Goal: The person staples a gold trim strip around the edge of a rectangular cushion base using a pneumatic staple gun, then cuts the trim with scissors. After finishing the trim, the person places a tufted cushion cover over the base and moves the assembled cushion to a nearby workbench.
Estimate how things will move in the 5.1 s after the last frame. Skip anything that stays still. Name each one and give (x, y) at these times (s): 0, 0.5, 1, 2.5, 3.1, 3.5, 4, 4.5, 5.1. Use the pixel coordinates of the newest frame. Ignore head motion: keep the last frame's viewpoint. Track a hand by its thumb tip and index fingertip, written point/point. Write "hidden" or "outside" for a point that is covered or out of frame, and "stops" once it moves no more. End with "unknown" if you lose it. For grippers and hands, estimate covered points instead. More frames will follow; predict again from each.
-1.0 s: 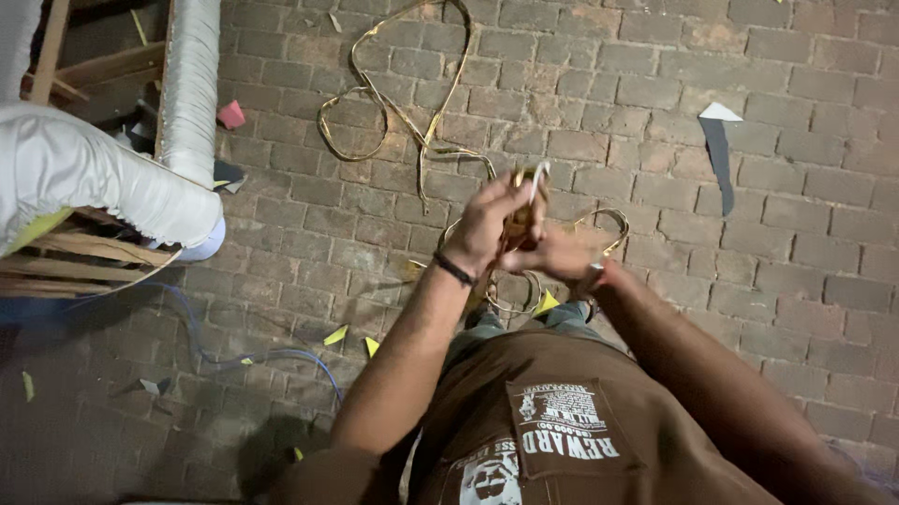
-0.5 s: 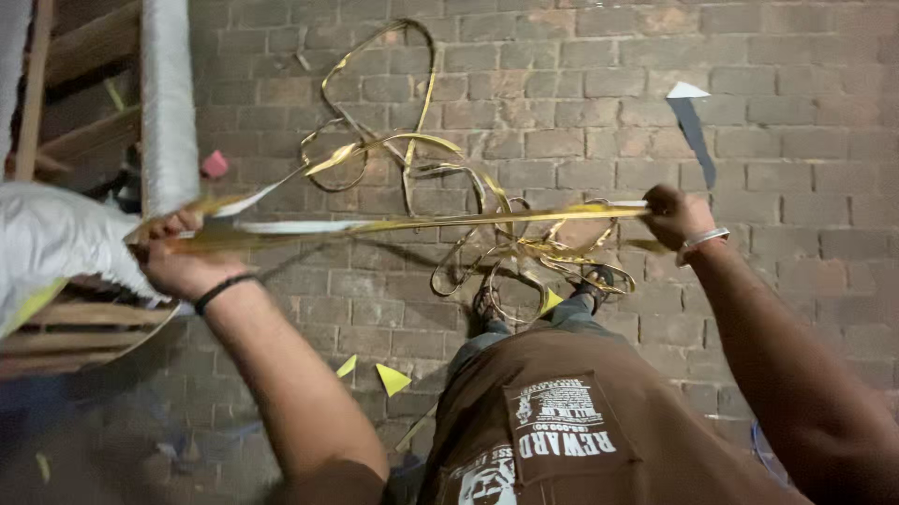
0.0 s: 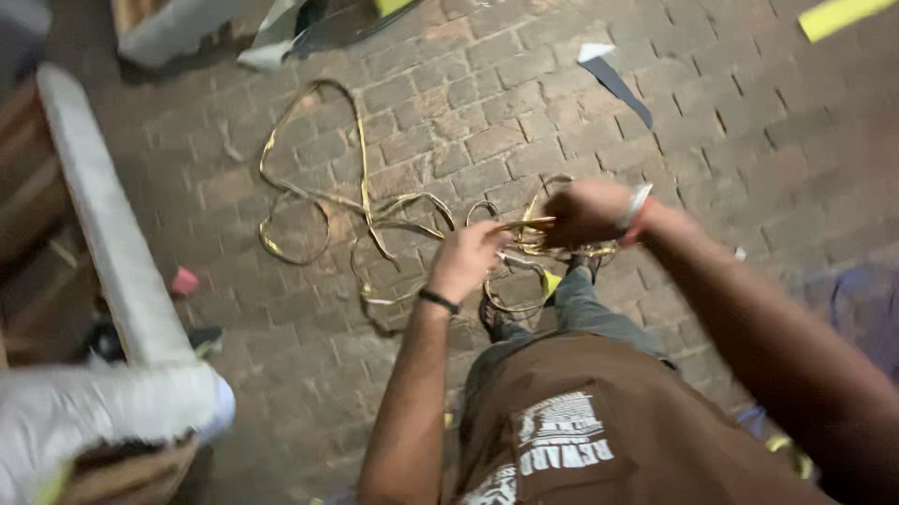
long gold trim strip: (523, 224) (562, 221) (673, 216) (745, 464) outside outside outside outside outside
left hand: (506, 239)/(506, 224) (365, 168)/(378, 180) (505, 192)/(508, 190) (744, 466)/(720, 445) outside outside outside outside outside
right hand: (544, 244)/(556, 232) (755, 320)/(770, 306) (813, 360)/(824, 336) (777, 483)/(770, 473) outside outside outside outside outside

